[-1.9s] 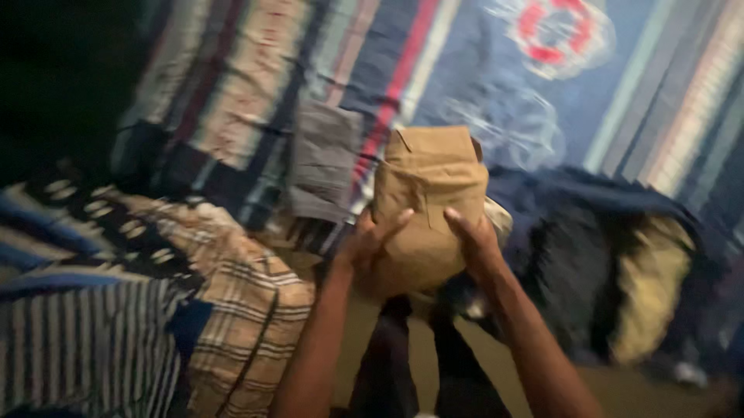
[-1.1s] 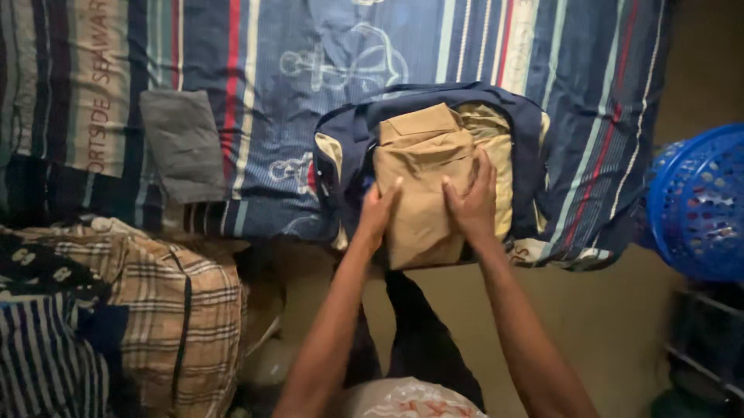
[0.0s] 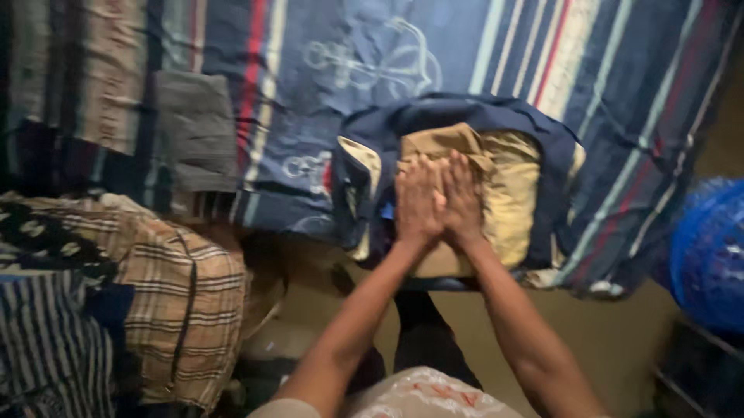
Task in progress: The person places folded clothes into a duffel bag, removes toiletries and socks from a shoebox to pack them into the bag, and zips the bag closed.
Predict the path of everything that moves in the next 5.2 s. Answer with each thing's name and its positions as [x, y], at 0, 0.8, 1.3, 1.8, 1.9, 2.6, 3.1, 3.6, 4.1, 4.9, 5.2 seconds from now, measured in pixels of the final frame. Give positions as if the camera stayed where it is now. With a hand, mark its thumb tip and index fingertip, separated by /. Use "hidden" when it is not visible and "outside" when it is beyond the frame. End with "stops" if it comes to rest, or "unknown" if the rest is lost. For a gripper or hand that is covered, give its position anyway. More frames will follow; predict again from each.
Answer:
folded tan trousers: [442, 192] [486, 198] stops
folded gray garment: [195, 131] [195, 131] [198, 130] [205, 155] [209, 162] [348, 203] [474, 230] [402, 241] [404, 226] [404, 212] [412, 192]
navy duffel bag: [456, 188] [456, 188] [456, 188] [456, 188] [456, 188] [456, 188] [456, 188] [483, 194] [488, 192] [483, 186] [492, 188]
left hand: [440, 194]/[428, 163] [201, 145]/[207, 139] [161, 123]/[136, 115] [182, 146]/[189, 159] [180, 151]/[189, 166] [293, 185]/[318, 183] [418, 170]/[422, 157] [383, 166]/[390, 154] [381, 195]/[366, 142] [373, 251]/[348, 201] [385, 187]/[385, 138]
right hand: [436, 192]/[444, 160] [248, 154]/[244, 146] [222, 127]/[236, 128] [197, 142]/[214, 145] [201, 150]/[216, 154] [358, 199]/[367, 182] [503, 240]/[491, 216] [411, 233]/[397, 232] [420, 220]/[410, 228] [427, 200]/[443, 190] [415, 219]/[442, 181]

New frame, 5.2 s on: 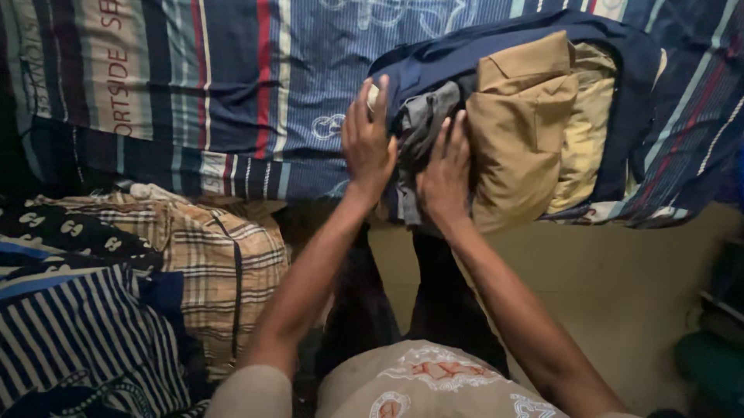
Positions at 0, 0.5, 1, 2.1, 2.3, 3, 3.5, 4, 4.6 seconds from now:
folded tan trousers: [521, 128] [521, 128] [521, 128] [521, 128] [499, 129] [492, 154] stops
folded gray garment: [421, 139] [441, 182] [455, 170] [426, 186] stops
navy duffel bag: [511, 122] [512, 129] [515, 127] [493, 139] [493, 145] [477, 151] stops
left hand: [391, 139]/[381, 83] [421, 121]/[437, 100] [415, 207]/[371, 165] [445, 243]/[435, 248] [444, 249]/[423, 246] [321, 277]/[316, 235] [215, 339]/[221, 265] [289, 347]/[288, 272] [569, 368]/[554, 296]
right hand: [428, 168]/[452, 121] [414, 170]/[418, 138] [411, 177]/[417, 154] [475, 199]/[473, 172] [477, 184]/[481, 154] [564, 251]/[551, 220] [686, 414]/[648, 359] outside outside

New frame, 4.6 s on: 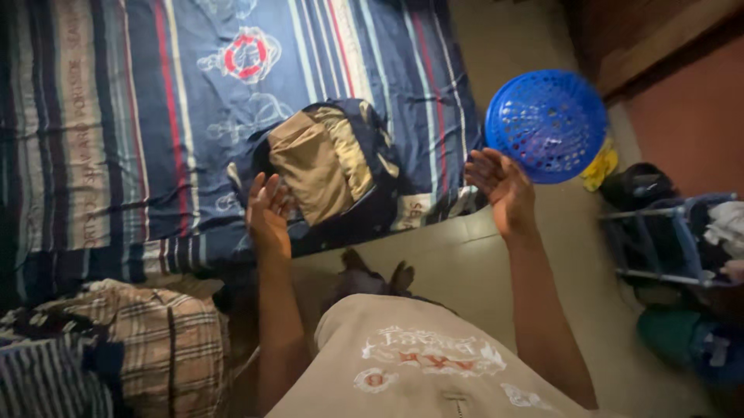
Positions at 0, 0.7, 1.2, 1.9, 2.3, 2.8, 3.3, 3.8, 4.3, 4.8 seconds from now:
teal shoebox base with white interior: hidden outside outside outside outside outside outside [393, 9] [424, 86] [462, 174]
teal shoebox lid: hidden outside outside outside outside outside outside outside [420, 79] [455, 176]
left hand: [257, 196]/[259, 178] [317, 113]/[324, 101] [388, 54]/[387, 49] outside outside outside outside outside [419, 101]/[387, 85] [453, 199]/[422, 184]
right hand: [506, 159]/[486, 151] [479, 97]/[462, 97] [459, 47]/[446, 51] outside outside outside outside [404, 6]/outside [440, 103]/[451, 77] [490, 203]/[493, 177]

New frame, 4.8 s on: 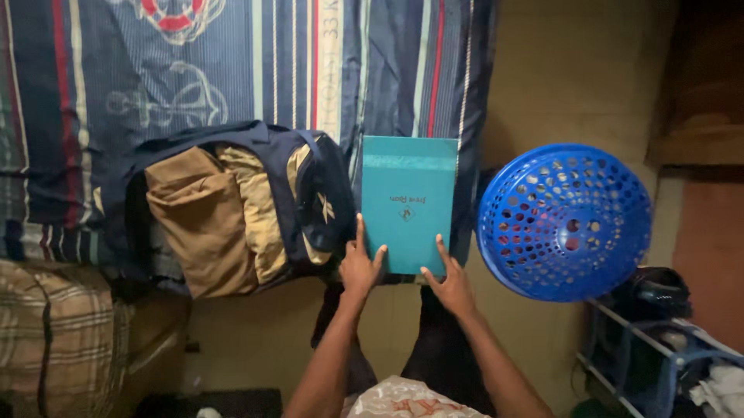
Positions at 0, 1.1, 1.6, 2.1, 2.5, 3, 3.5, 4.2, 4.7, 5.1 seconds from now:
teal shoebox base with white interior: [407, 218] [366, 215] stops
teal shoebox lid: [407, 206] [417, 189] [339, 92] stops
left hand: [385, 247]/[355, 217] [371, 207]/[352, 193] [357, 121]/[350, 119] [367, 259]/[372, 250] [300, 269]/[312, 257] [216, 271]/[229, 259] [110, 258]/[126, 245] outside outside [77, 197]/[92, 184]
right hand: [424, 271]/[440, 237] [447, 222]/[463, 202] [447, 126]/[457, 125] [417, 244]/[417, 232] [373, 237]/[378, 227] [310, 249]/[313, 238] [213, 246]/[218, 235] outside [37, 205]/[44, 196] [189, 228]/[195, 218]

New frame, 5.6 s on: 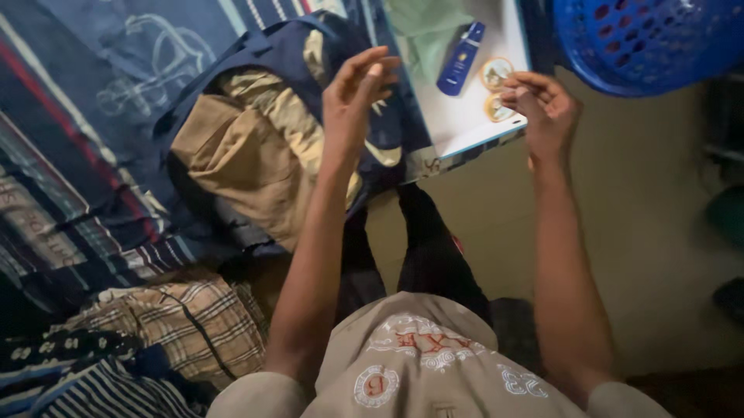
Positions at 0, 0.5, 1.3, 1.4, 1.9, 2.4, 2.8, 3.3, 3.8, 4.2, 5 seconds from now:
small round orange-lidded jar: [498, 74] [486, 90] [460, 123] [446, 141] [334, 220] [279, 257] [263, 253] [251, 210] [256, 185] [242, 203] [226, 212]
left hand: [375, 72]/[381, 53] [467, 49]/[465, 37] [442, 136]/[434, 112] [415, 172]/[413, 147] [263, 346]/[272, 298] [210, 380]/[218, 333] [204, 349]/[214, 310] [215, 251]/[216, 236] [244, 206]/[226, 193] [234, 224]/[216, 210] [191, 229]/[227, 185]
right hand: [517, 90]/[516, 76] [472, 63]/[475, 56] [451, 159]/[465, 99] [430, 202]/[445, 137] [276, 411]/[260, 355] outside/[222, 382] [220, 396]/[220, 348] [234, 246]/[236, 228] [246, 216]/[247, 193] [266, 226]/[262, 207] [496, 189]/[466, 168]

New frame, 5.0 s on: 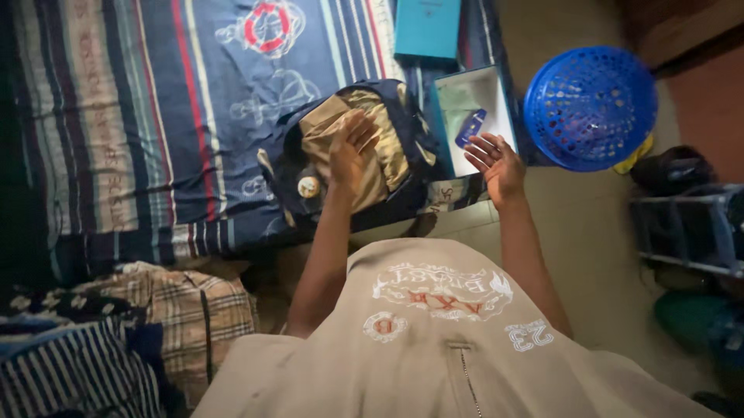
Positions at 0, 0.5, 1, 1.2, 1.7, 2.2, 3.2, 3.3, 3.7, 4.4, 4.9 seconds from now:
small round orange-lidded jar: [499, 167] [499, 167] [497, 167] [494, 168] [487, 168] [484, 151] [303, 186] [300, 186] [310, 185] stops
left hand: [342, 123]/[362, 112] [419, 102]/[435, 100] [496, 122]/[502, 129] [500, 131]/[501, 137] [499, 138]/[497, 146] [489, 121]/[490, 135] [261, 193]/[277, 187] [255, 189]/[271, 184] [269, 179]/[281, 182] [272, 152]/[293, 150] [416, 114]/[432, 120]
right hand: [501, 137]/[485, 135] [561, 128]/[544, 125] [518, 148]/[512, 150] [510, 143]/[511, 148] [505, 142]/[509, 151] [509, 136]/[512, 137] [301, 187]/[301, 179] [292, 186]/[295, 177] [292, 184]/[300, 173] [383, 169]/[377, 167] [484, 151]/[479, 149]

